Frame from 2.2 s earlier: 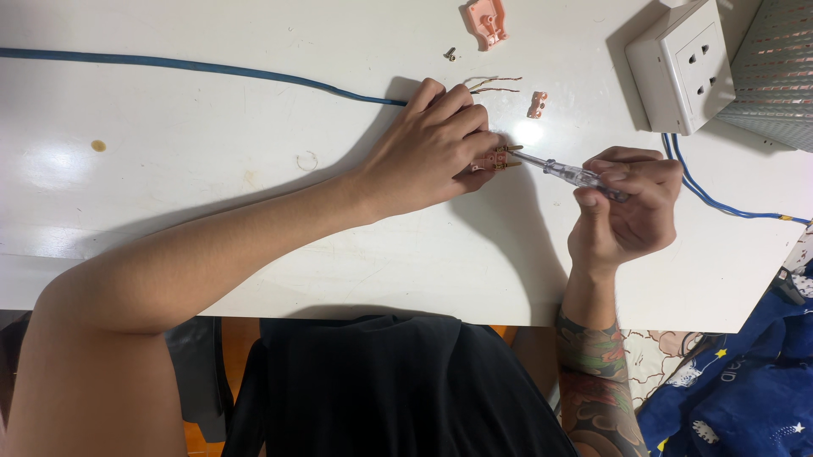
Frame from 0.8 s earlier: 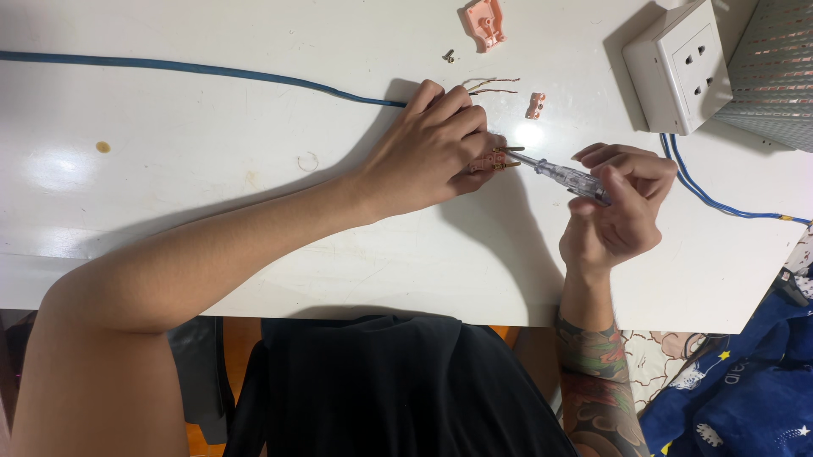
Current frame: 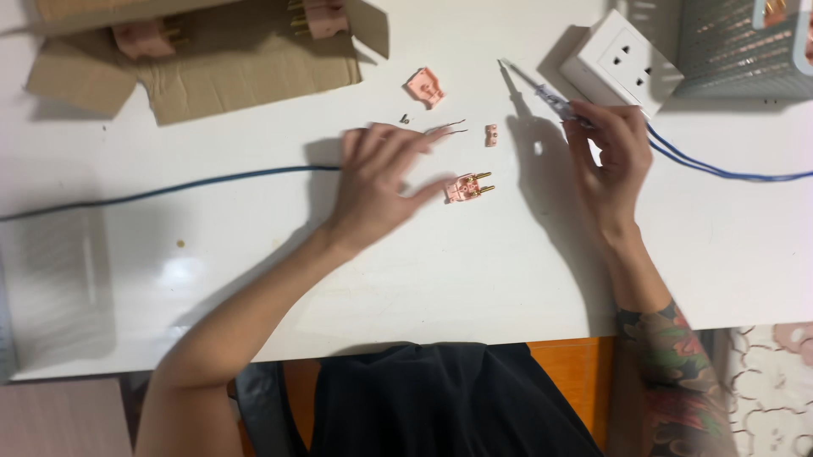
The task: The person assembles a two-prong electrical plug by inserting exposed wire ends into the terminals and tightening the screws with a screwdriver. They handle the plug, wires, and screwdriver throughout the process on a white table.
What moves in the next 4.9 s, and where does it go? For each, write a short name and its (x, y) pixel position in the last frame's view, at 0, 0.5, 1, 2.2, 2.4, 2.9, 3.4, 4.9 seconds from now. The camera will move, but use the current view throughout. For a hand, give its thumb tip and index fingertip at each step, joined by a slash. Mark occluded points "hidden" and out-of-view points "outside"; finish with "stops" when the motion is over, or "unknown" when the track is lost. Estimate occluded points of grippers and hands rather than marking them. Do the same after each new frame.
clear-handled screwdriver: (549, 96) (538, 103) stops
blue cable with stripped wire ends: (203, 182) (203, 195) (187, 204) (176, 216) (174, 217) (179, 186) (187, 208) (190, 228)
left hand: (454, 184)/(447, 130) (409, 159)/(407, 142) (400, 170)/(412, 170) (397, 180)/(411, 181) (392, 174)/(400, 174) (390, 181)/(390, 188) (417, 190)/(425, 178) (453, 202)/(452, 181)
right hand: (577, 121)/(580, 97) (561, 133)/(565, 105) (516, 164)/(503, 132) (443, 170)/(447, 167) (451, 170)/(455, 163) (457, 170)/(458, 166) (460, 180)/(461, 175) (478, 184)/(470, 174)

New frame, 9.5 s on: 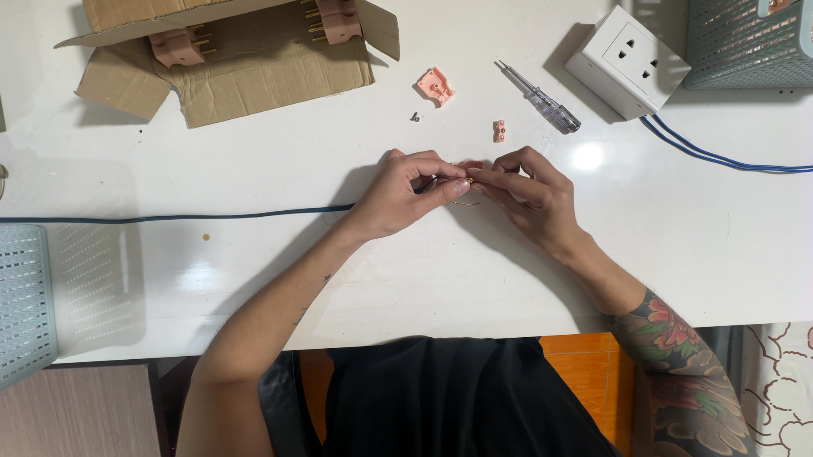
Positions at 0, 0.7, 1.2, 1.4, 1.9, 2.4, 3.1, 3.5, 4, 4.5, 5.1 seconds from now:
right hand: (480, 181)/(474, 176) (478, 180)/(474, 172) (483, 177)/(482, 166) (483, 177)/(484, 167) (481, 180)/(481, 168) (481, 178)/(480, 168) (477, 179)/(477, 169) (478, 177)/(476, 168) (473, 181)/(472, 168) (481, 175)/(474, 166) (483, 182)/(479, 154)

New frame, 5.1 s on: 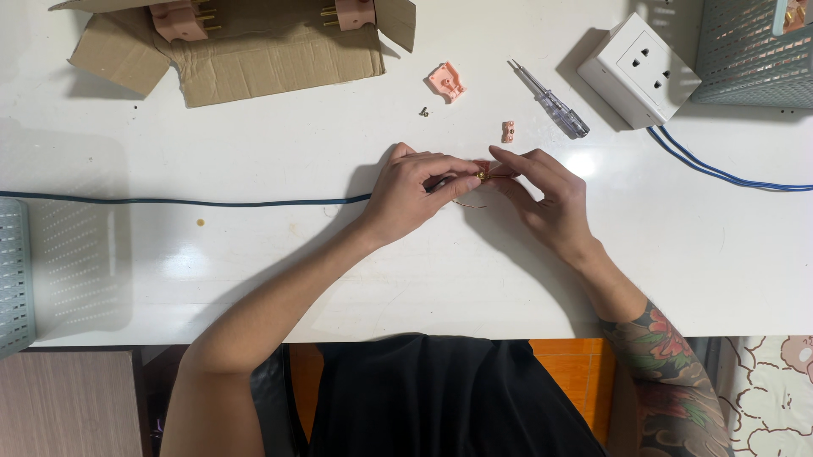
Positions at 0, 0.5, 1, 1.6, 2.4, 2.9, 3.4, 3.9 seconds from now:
right hand: (491, 182)/(490, 153) (489, 179)/(486, 159) (490, 181)/(477, 161) (491, 179)/(483, 170) (485, 181)/(480, 171) (480, 187)/(483, 166) (474, 185)/(479, 173) (474, 182)/(482, 175)

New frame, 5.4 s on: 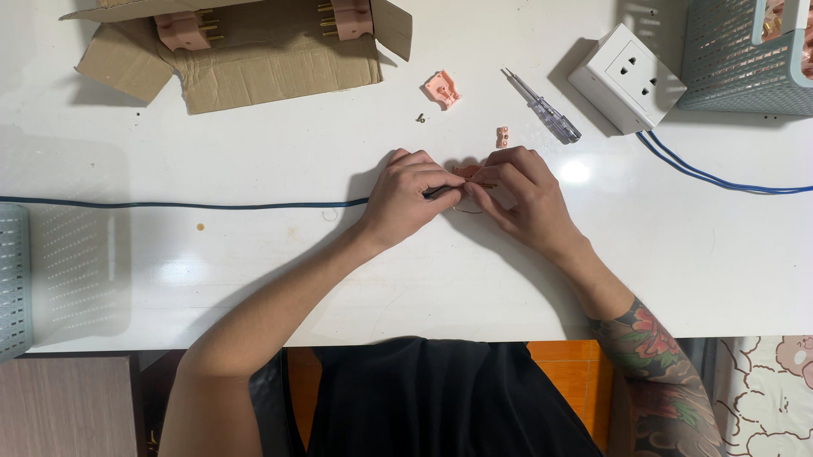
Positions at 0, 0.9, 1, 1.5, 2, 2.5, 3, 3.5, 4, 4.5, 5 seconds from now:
clear-handled screwdriver: (541, 108) (542, 107) (547, 106) (582, 128) (516, 164) (506, 166) (501, 167) (482, 179) (484, 175) (487, 171) (483, 176)
right hand: (469, 186)/(477, 179) (557, 121)/(579, 95) (559, 119)/(574, 106) (598, 133)/(601, 109) (513, 173)/(528, 149) (504, 173)/(517, 153) (496, 178)/(511, 155) (492, 188)/(494, 170) (502, 180)/(500, 166) (507, 185)/(499, 155) (504, 180)/(488, 164)

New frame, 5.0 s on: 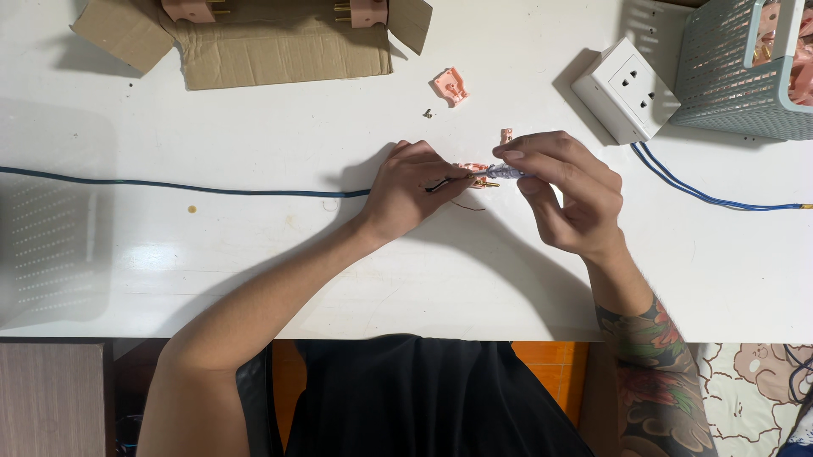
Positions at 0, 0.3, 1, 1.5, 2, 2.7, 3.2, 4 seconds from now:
clear-handled screwdriver: (503, 171) (549, 149) (536, 165) (546, 162) (538, 156) (531, 161) (526, 164) (517, 170)
blue cable with stripped wire ends: (210, 190) (208, 191) (217, 186) (218, 184) (221, 185) stops
left hand: (467, 179)/(467, 175) (469, 178)/(469, 170) (471, 181)/(474, 174) (480, 190)/(480, 151) (473, 189)/(489, 154) (476, 189)/(486, 175) (477, 190)/(479, 180) (474, 187)/(477, 178)
right hand: (520, 177)/(506, 161) (577, 151)/(576, 145) (493, 177)/(495, 171) (504, 174)/(510, 168) (503, 171)/(508, 165) (501, 172)/(503, 168) (500, 176)/(495, 169) (499, 169)/(495, 172)

